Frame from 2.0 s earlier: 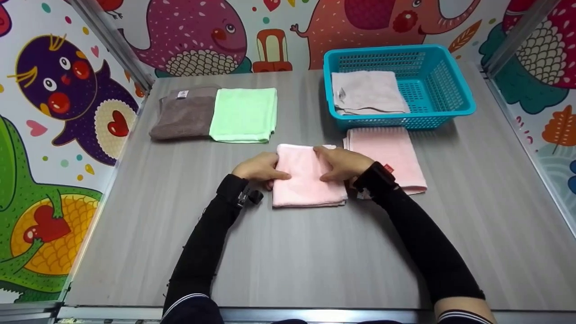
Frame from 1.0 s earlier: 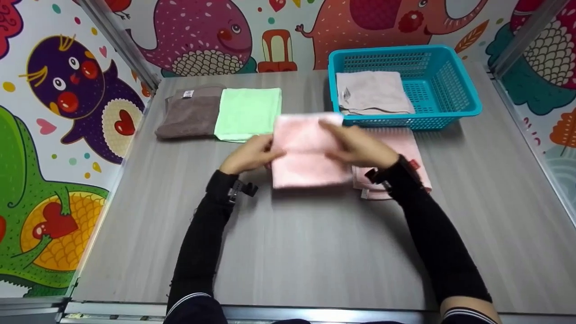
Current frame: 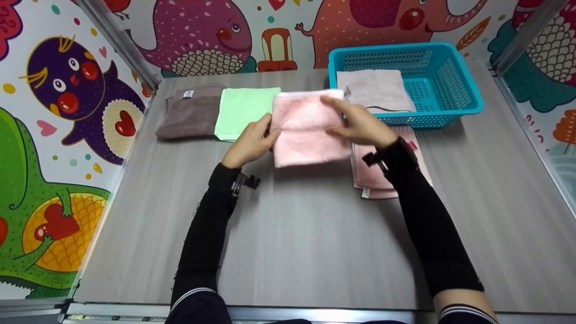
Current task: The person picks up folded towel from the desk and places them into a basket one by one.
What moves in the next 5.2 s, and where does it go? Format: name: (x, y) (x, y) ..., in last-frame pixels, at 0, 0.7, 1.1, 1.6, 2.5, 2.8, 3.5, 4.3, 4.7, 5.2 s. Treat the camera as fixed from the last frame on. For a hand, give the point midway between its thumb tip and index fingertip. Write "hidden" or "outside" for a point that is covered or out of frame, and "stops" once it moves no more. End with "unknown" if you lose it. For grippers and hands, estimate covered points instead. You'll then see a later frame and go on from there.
light pink folded towel: (310, 129) (332, 83) (372, 82) (380, 87) (375, 89) (375, 89) (373, 90) (375, 89) (322, 94) (322, 94)
left hand: (278, 133) (302, 85) (343, 81) (357, 95) (354, 103) (355, 103) (358, 107) (354, 100) (350, 93) (265, 113)
right hand: (322, 117) (351, 69) (393, 67) (401, 83) (396, 90) (394, 92) (394, 94) (405, 84) (427, 73) (475, 85)

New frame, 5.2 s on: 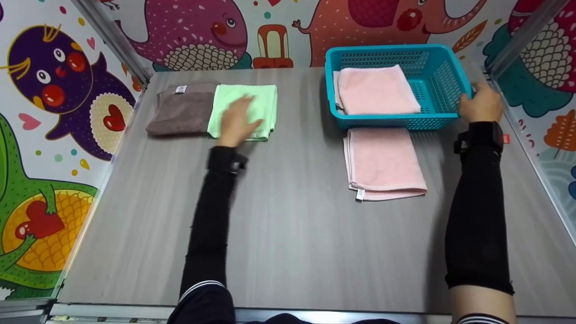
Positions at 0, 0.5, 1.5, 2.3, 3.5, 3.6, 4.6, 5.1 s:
teal plastic basket: (400, 87) (399, 88) (350, 88) (338, 89) stops
light green folded towel: (245, 112) (245, 112) (245, 112) (245, 112) (245, 112) (245, 112) (243, 118) (245, 150)
left hand: (259, 111) (226, 119) (227, 123) unknown
right hand: (470, 88) (469, 91) (420, 89) (402, 91) (416, 113) (414, 104) (403, 100) (405, 98)

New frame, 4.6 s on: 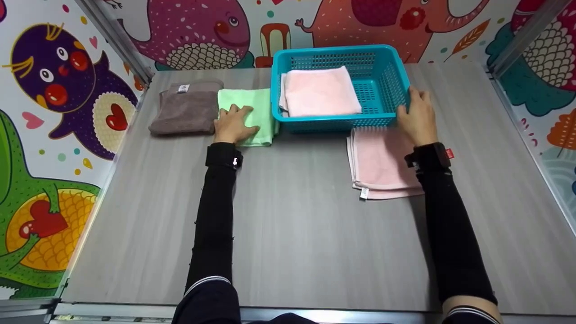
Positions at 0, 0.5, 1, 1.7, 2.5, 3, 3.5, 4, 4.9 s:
light green folded towel: (247, 117) (248, 149) (247, 166) (288, 169) (313, 171) (313, 171) (313, 170) (315, 170) (368, 95)
left hand: (255, 121) (257, 155) (235, 156) (267, 159) (292, 175) (290, 175) (295, 176) (297, 173) (346, 92)
right hand: (407, 99) (409, 97) (410, 96) (409, 96) (410, 118) (338, 159) (328, 159) (327, 158) (389, 92)

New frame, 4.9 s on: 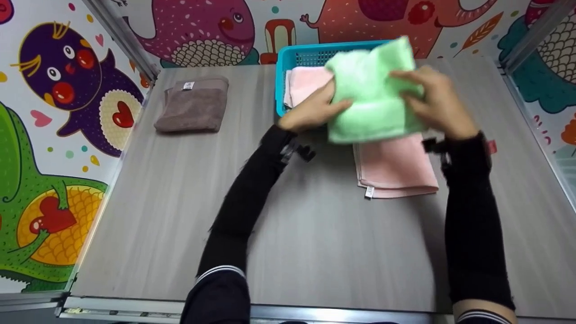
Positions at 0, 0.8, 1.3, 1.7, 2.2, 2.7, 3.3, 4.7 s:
left hand: (352, 90) (364, 105) (362, 99) (358, 105) (359, 104) (363, 108) (367, 96) (194, 123)
right hand: (396, 89) (390, 84) (395, 91) (394, 103) (392, 104) (389, 104) (383, 96) (406, 79)

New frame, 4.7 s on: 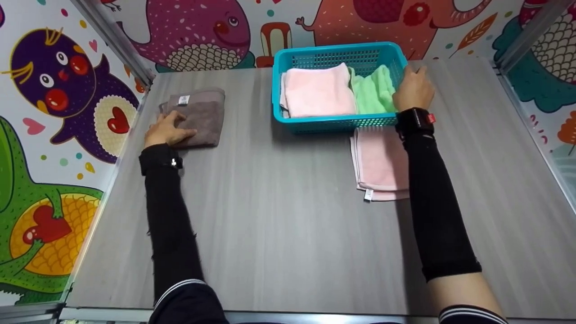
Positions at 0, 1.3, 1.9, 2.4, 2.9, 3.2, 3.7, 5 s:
brown folded towel: (193, 119) (258, 165) (305, 169) (310, 168) (311, 169) (310, 168) (311, 169) (320, 161)
left hand: (190, 128) (255, 171) (306, 173) (304, 178) (290, 161) (287, 177) (294, 180) (297, 172)
right hand: (403, 81) (402, 82) (402, 82) (403, 81) (407, 77) (360, 140) (333, 162) (338, 154)

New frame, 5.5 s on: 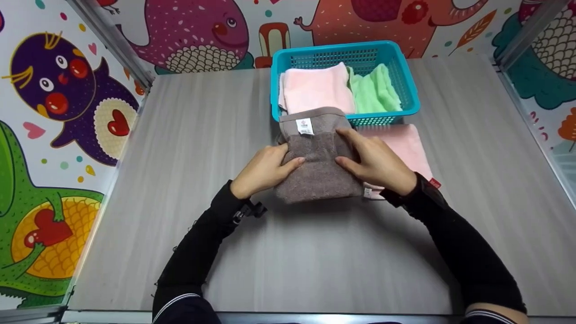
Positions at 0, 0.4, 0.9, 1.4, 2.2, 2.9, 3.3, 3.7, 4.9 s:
brown folded towel: (318, 156) (317, 132) (312, 86) (311, 61) (379, 78) (372, 81) (371, 82) (371, 82) (375, 84)
left hand: (295, 166) (294, 141) (289, 95) (286, 71) (360, 82) (370, 106) (367, 107) (370, 98) (278, 100)
right hand: (337, 148) (337, 124) (333, 77) (333, 49) (398, 70) (384, 90) (383, 96) (381, 90) (419, 74)

